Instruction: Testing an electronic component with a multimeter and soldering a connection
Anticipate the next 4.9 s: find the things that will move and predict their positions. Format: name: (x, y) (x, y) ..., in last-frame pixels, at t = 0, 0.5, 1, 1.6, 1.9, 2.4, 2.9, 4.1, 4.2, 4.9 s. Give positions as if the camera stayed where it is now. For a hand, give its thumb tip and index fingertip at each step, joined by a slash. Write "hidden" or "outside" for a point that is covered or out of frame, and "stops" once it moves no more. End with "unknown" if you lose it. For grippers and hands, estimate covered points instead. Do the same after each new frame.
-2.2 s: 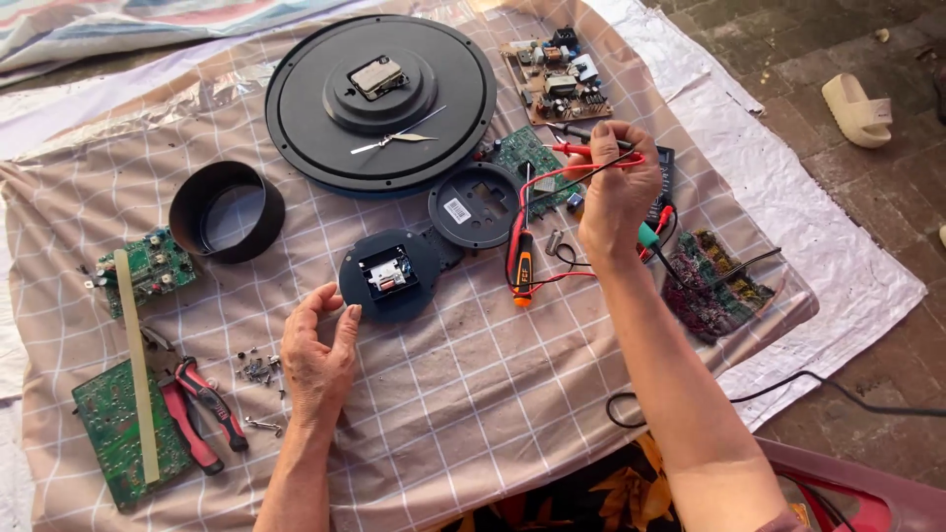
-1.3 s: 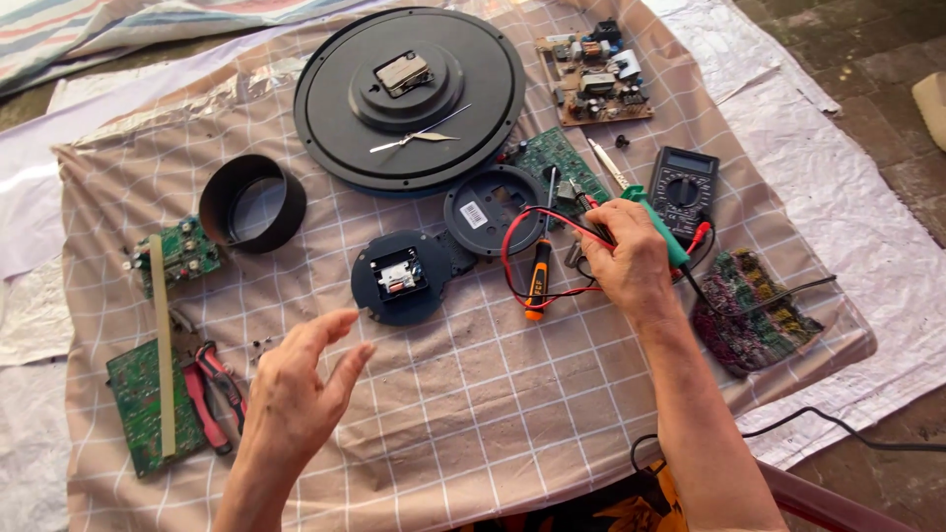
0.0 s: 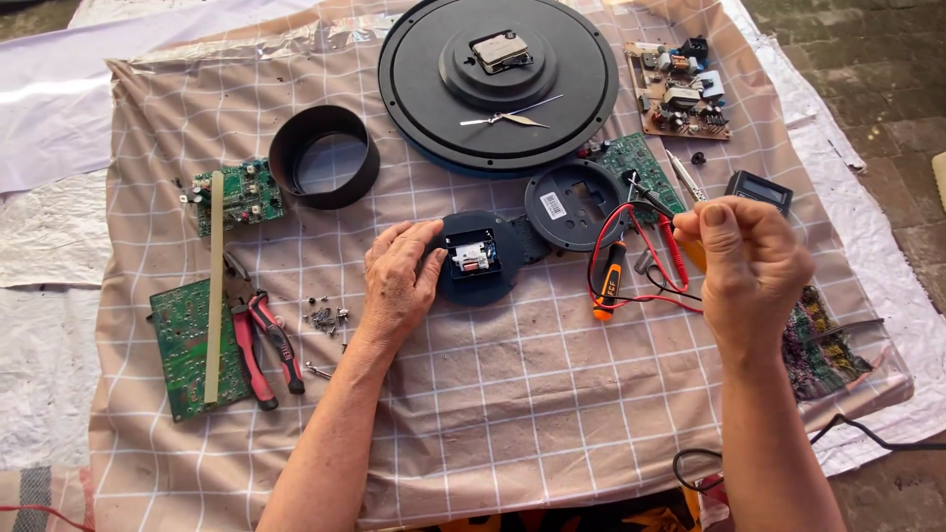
round black plate with clock movement: (473, 259) (481, 278) (485, 283) (485, 289) (482, 293) (481, 296) (484, 295) (484, 285) (485, 283) (493, 282)
left hand: (440, 254)/(440, 224) (444, 256)/(441, 232) (444, 258)/(445, 236) (447, 257)/(448, 237) (449, 256)/(443, 233) (453, 259)/(449, 235) (503, 329)/(492, 250) (503, 311)/(481, 239) (507, 307)/(473, 231) (445, 257)/(455, 232)
right hand: (715, 208)/(706, 211) (515, 259)/(508, 242) (492, 304)/(494, 244) (491, 314)/(492, 250) (486, 322)/(489, 258) (531, 259)/(528, 243) (557, 237)/(564, 223) (513, 272)/(505, 247) (518, 269)/(510, 245) (526, 267)/(518, 243)

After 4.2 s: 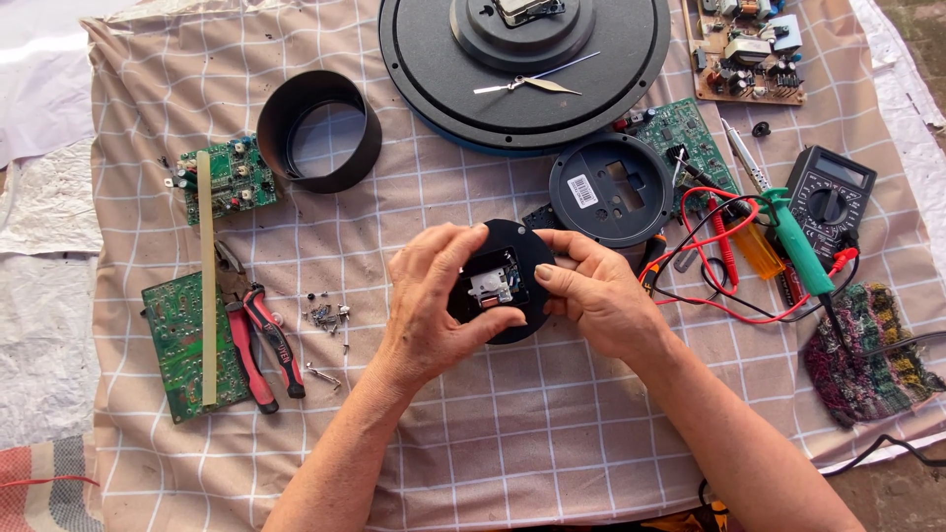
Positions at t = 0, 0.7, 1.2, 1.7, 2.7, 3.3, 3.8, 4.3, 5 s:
small black rectangular cover: (542, 220) (542, 220) (542, 220) (542, 220) (542, 220) (547, 220) (565, 219) (544, 233) (498, 284)
left hand: (521, 315)/(482, 229) (451, 254)/(463, 224) (458, 251)/(471, 231) (459, 256)/(470, 236) (455, 250)/(467, 230) (454, 252)/(465, 232) (458, 251)/(467, 230) (450, 247)/(464, 225) (444, 245)/(456, 224)
right hand: (535, 268)/(527, 236) (544, 265)/(536, 235) (526, 286)/(546, 230) (494, 330)/(499, 259) (593, 339)/(606, 353) (557, 247)/(563, 234) (578, 238)/(585, 229) (558, 256)/(576, 242) (522, 306)/(531, 292)

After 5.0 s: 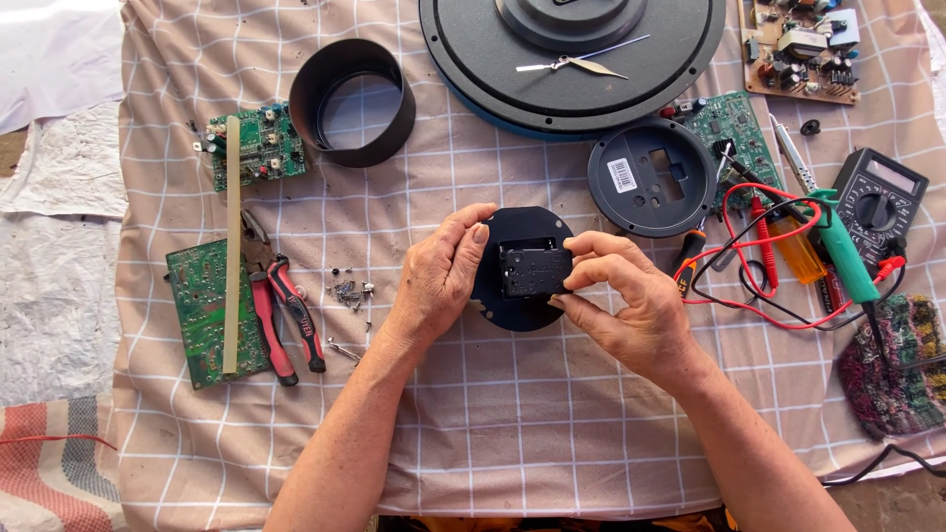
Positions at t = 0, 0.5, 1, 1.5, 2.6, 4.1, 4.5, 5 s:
right hand: (557, 295)/(570, 282) (551, 298)/(554, 275) (546, 302)/(547, 272) stops

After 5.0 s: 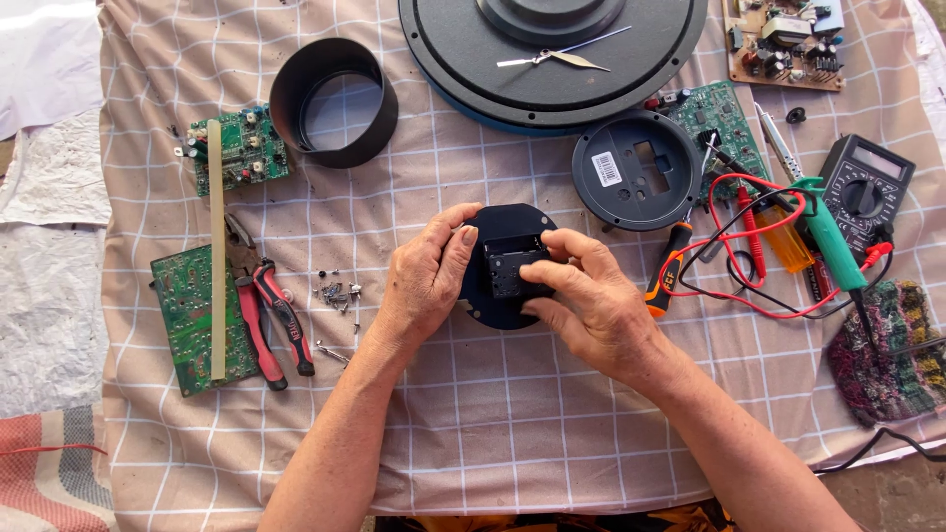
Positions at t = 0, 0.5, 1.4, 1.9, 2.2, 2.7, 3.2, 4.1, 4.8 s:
small black rectangular cover: (519, 273) (528, 286) (524, 279) (522, 280) (522, 281) (528, 273) (521, 281) (520, 280) (569, 256)
right hand: (529, 301)/(524, 267) (521, 312)/(525, 245) (525, 306)/(522, 256) (525, 302)/(517, 277) (526, 303)/(519, 280) (529, 300)/(529, 266) (526, 304)/(520, 281) (522, 302)/(519, 273) (595, 257)/(579, 231)

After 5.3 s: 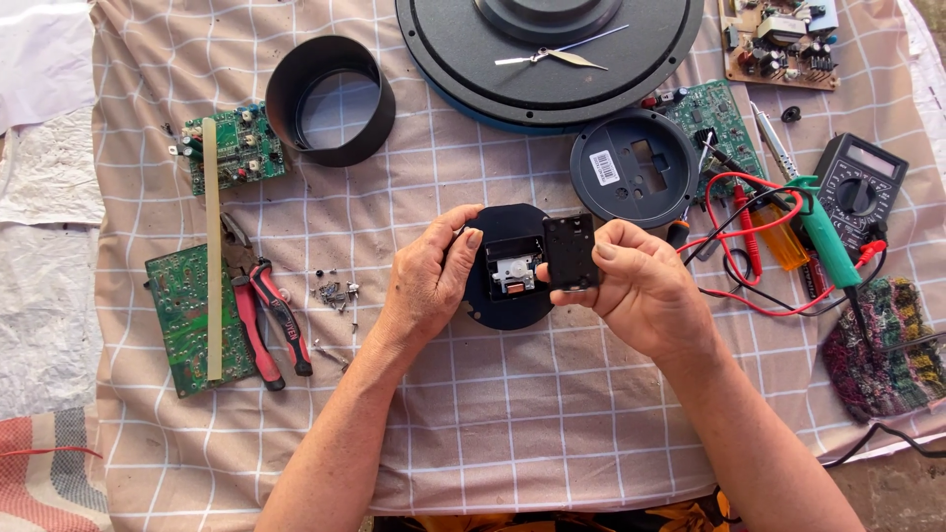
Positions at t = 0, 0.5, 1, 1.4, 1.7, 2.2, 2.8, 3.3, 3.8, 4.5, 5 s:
small black rectangular cover: (571, 251) (575, 232) (571, 225) (574, 232) (583, 230) (550, 258) (527, 284) (523, 289) (519, 306) (525, 352) (534, 357)
right hand: (598, 248)/(593, 257) (595, 243)/(601, 246) (578, 249)/(580, 228) (576, 256)/(585, 238) (587, 243)/(588, 237) (578, 250)/(564, 227) (550, 268)/(537, 250) (541, 271)/(529, 257) (527, 306)/(532, 255) (518, 384)/(503, 347) (537, 384)/(526, 356)

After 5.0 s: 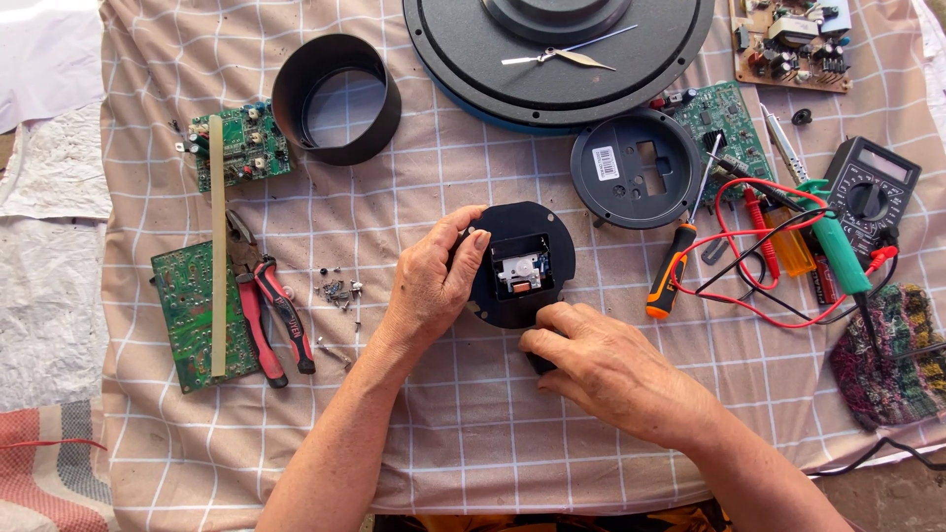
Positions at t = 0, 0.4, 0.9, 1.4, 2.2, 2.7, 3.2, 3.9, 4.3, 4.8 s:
small black rectangular cover: (542, 355) (545, 360) (561, 333) (548, 279) (540, 282) (536, 280) (541, 279) (538, 289) stops
right hand: (544, 382)/(534, 354) (550, 389)/(532, 353) (558, 350)/(563, 304) (567, 275)/(560, 239) (547, 279)/(554, 249) (542, 278)/(560, 244) (546, 300)/(548, 241) (541, 307)/(535, 253) stops

